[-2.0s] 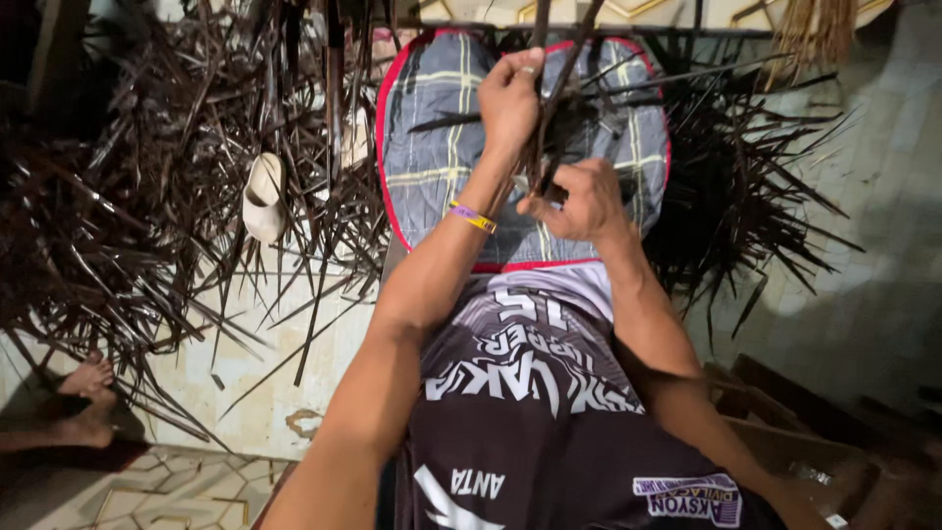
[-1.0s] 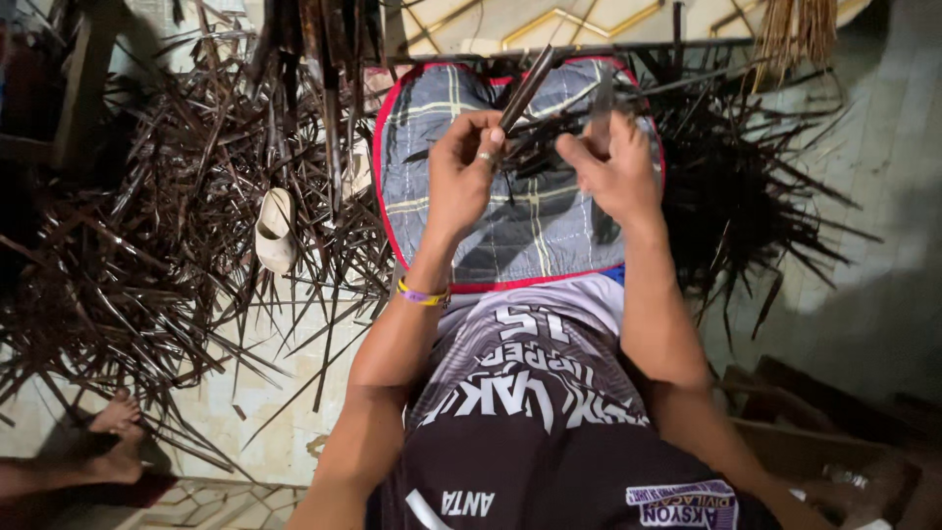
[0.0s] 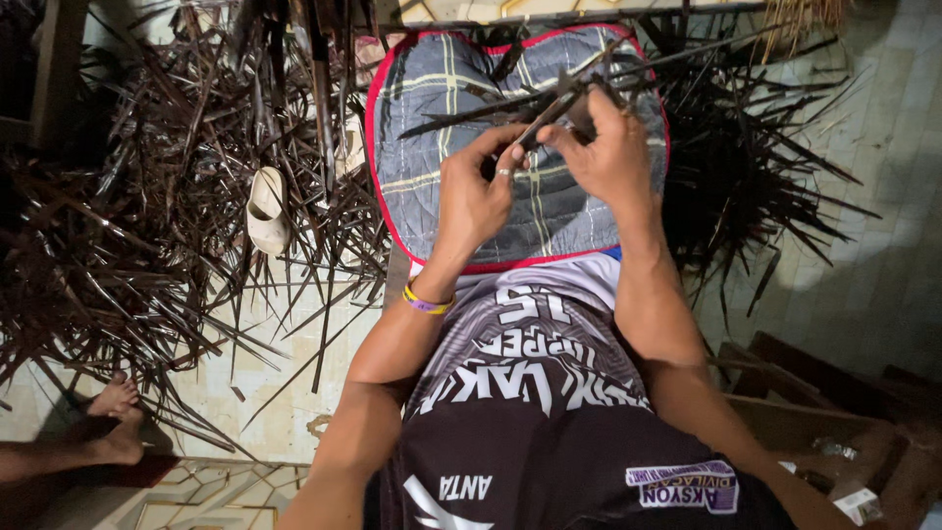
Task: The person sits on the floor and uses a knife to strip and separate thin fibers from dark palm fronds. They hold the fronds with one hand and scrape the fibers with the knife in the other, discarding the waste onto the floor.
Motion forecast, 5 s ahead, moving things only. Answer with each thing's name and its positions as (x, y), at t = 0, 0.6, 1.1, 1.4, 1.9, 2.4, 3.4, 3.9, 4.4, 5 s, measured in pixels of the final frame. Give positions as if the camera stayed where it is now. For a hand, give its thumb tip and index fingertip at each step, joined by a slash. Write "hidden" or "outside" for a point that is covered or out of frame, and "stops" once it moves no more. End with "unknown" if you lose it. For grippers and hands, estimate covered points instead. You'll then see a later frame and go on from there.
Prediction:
knife with black handle: (583, 115) (588, 119) (539, 145) (576, 115) (536, 146) (536, 161) (549, 179) (556, 159) (593, 169) (658, 101)
palm leaflet with thin midrib: (553, 112) (555, 108) (560, 101) (555, 113) (544, 106) (527, 114) (529, 116) (479, 74) (519, 98) (575, 130)
left hand: (516, 147)/(530, 133) (504, 165)/(519, 174) (512, 155)/(518, 166) (506, 168)/(512, 176) (518, 163)/(513, 164) (519, 144)/(519, 139) (527, 124)/(530, 120) (486, 94)/(488, 95) (499, 137)/(517, 152) (497, 186)/(507, 205)
right hand: (539, 133)/(580, 130) (556, 117)/(569, 124) (521, 149)/(543, 156) (562, 117)/(583, 139) (528, 150)/(548, 162) (530, 165)/(516, 139) (525, 211)/(563, 193) (540, 167)/(547, 181) (591, 109)/(579, 134) (580, 118)/(635, 81)

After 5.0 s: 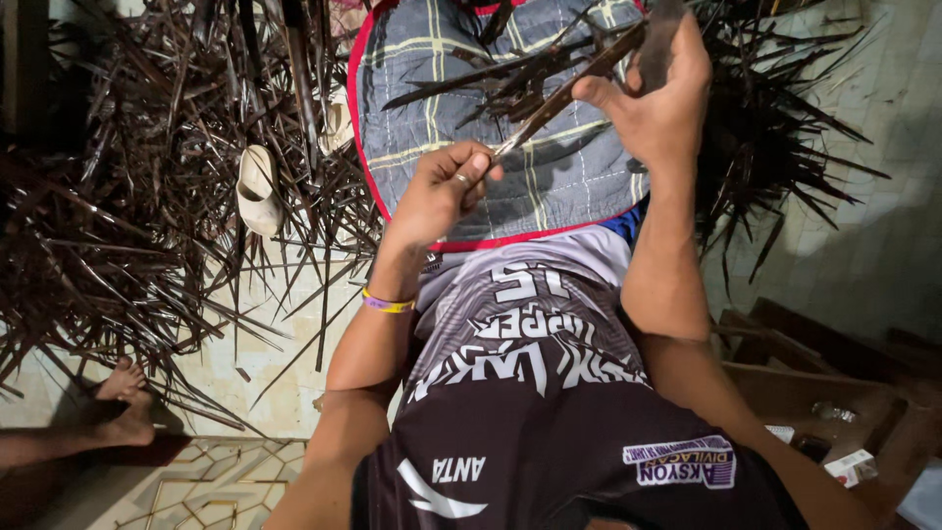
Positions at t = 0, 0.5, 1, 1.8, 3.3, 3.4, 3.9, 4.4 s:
knife with black handle: (656, 59) (636, 73) (616, 78) (531, 119) (594, 94) (597, 95) (538, 129) (519, 142)
palm leaflet with thin midrib: (567, 94) (555, 97) (550, 99) (539, 87) (566, 91) (566, 92) (568, 86) (523, 110)
left hand: (486, 158)/(497, 179) (473, 155)/(479, 178) (478, 157)/(480, 182) (501, 134)/(503, 161) (505, 147)/(510, 160) (503, 148)/(510, 159) (511, 139)/(514, 162) (524, 110)/(540, 110)
right hand: (572, 81)/(632, 37) (565, 93)/(615, 75) (551, 100)/(596, 78) (501, 133)/(531, 122) (548, 138)/(577, 92) (548, 138)/(582, 91) (506, 175)/(552, 147) (522, 140)/(548, 166)

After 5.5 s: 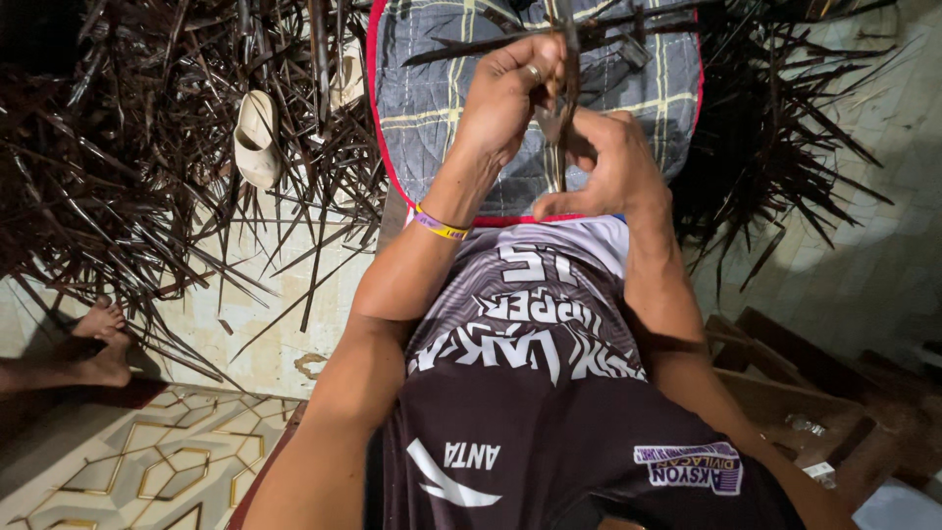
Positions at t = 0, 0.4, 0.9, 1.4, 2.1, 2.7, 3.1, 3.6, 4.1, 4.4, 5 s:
knife with black handle: (568, 138) (576, 149) (578, 144) (589, 147) (639, 146) (665, 122) (664, 122) (593, 165) (592, 161) (592, 163) (611, 163)
palm leaflet with thin midrib: (564, 74) (541, 72) (540, 81) (502, 31) (460, 56) (608, 69) (609, 82) (564, 110) (565, 101) (570, 102) (580, 111)
left hand: (559, 54)/(559, 63) (528, 21)/(536, 28) outside/(528, 5) outside/(487, 9) (498, 58)/(505, 44) (523, 88)/(561, 137) (534, 126)/(555, 111) (550, 112)/(569, 101) (548, 107)/(561, 102) (553, 113)/(565, 115) (551, 130)/(568, 120)
right hand: (533, 219)/(578, 162) (546, 187)/(585, 165) (561, 157)/(586, 171) (572, 157)/(598, 180) (679, 59)/(651, 54) (670, 62)/(661, 63) (679, 58)/(676, 67) (588, 129)/(556, 161) (575, 116)/(563, 131) (562, 131)/(560, 107) (595, 136)/(581, 81)

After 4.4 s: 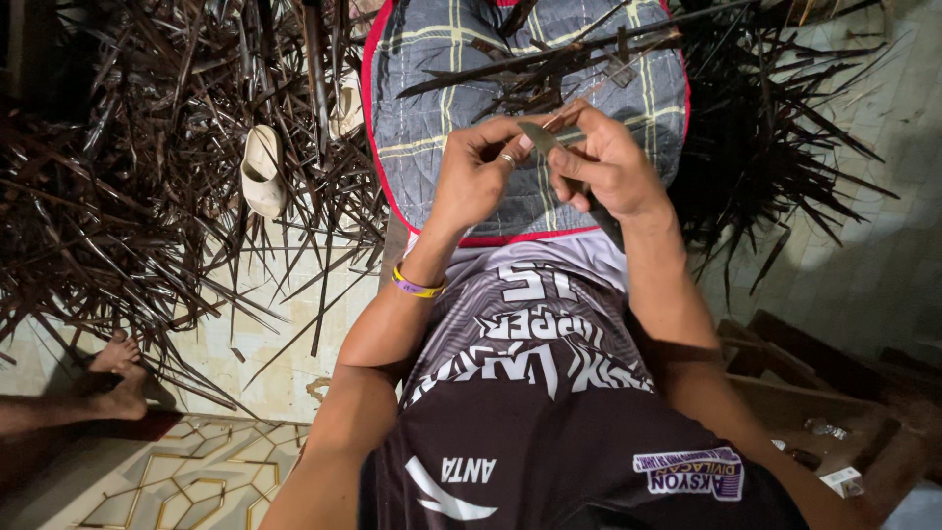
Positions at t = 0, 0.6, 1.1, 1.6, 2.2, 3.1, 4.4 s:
knife with black handle: (577, 180) (595, 179) (618, 161) (639, 154) (587, 188) (641, 160) (605, 166)
palm leaflet with thin midrib: (551, 124) (561, 131) (573, 117) (553, 107) (532, 130) (539, 138) (531, 123)
left hand: (535, 135)/(547, 137) (535, 151)/(551, 140) (530, 152)/(549, 140) (493, 148)/(510, 141) (507, 147)/(519, 146) (496, 155)/(506, 164) (487, 148)/(493, 163)
right hand: (545, 151)/(542, 128) (578, 154)/(560, 103) (611, 124)/(591, 86) (652, 83)/(625, 50) (567, 136)/(541, 100) (649, 85)/(626, 55) (595, 117)/(570, 84)

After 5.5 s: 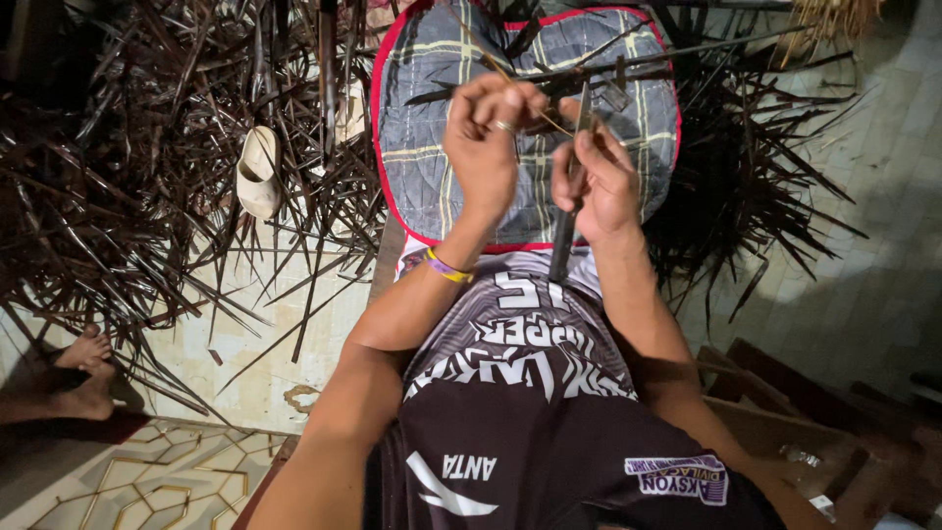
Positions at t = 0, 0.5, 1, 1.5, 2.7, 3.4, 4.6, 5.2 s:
knife with black handle: (573, 180) (570, 180) (593, 171) (563, 183) (572, 195) (585, 175) (558, 198) (607, 173)
palm leaflet with thin midrib: (539, 112) (547, 105) (542, 140) (534, 142) (532, 143) (541, 131) (538, 133) (547, 135)
left hand: (515, 93)/(507, 86) (526, 127)/(536, 120) (524, 145)/(525, 157) (532, 145)/(536, 129) (520, 151)/(516, 168) (507, 155)/(504, 169) (493, 159)/(495, 166) (489, 164)/(488, 176)
right hand: (579, 139)/(565, 108) (544, 162)/(533, 94) (577, 140)/(571, 105) (552, 149)/(548, 117) (560, 151)/(549, 117) (583, 121)/(570, 93) (539, 153)/(518, 132) (608, 121)/(588, 95)

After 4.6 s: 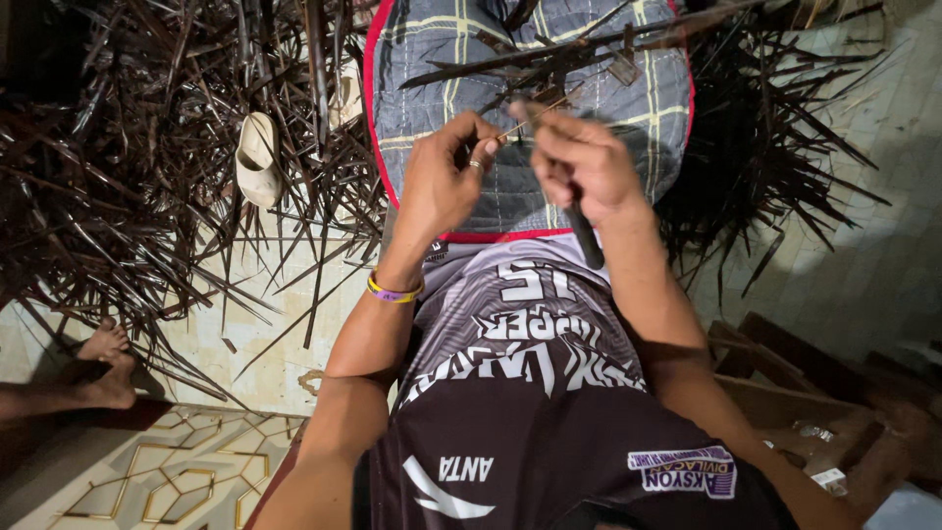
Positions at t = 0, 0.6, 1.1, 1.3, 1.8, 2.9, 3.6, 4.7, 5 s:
knife with black handle: (562, 184) (614, 154) (565, 166) (576, 173) (596, 175) (616, 154) (557, 183) (674, 128) (544, 184)
palm leaflet with thin midrib: (539, 115) (548, 117) (564, 87) (567, 94) (560, 108) (542, 117) (514, 131) (495, 105) (534, 117)
left hand: (492, 145)/(494, 153) (487, 151)/(487, 164) (521, 128)/(525, 138) (520, 124)/(528, 132) (511, 143)/(521, 153) (481, 155)/(479, 171) (490, 146)/(494, 159) (436, 150)/(436, 159) (494, 143)/(501, 148)
right hand: (541, 137)/(518, 115) (614, 99)/(593, 70) (552, 124)/(541, 105) (563, 130)/(544, 95) (588, 123)/(566, 96) (619, 99)/(603, 66) (529, 148)/(507, 118) (698, 69)/(687, 39) (520, 154)/(498, 115)

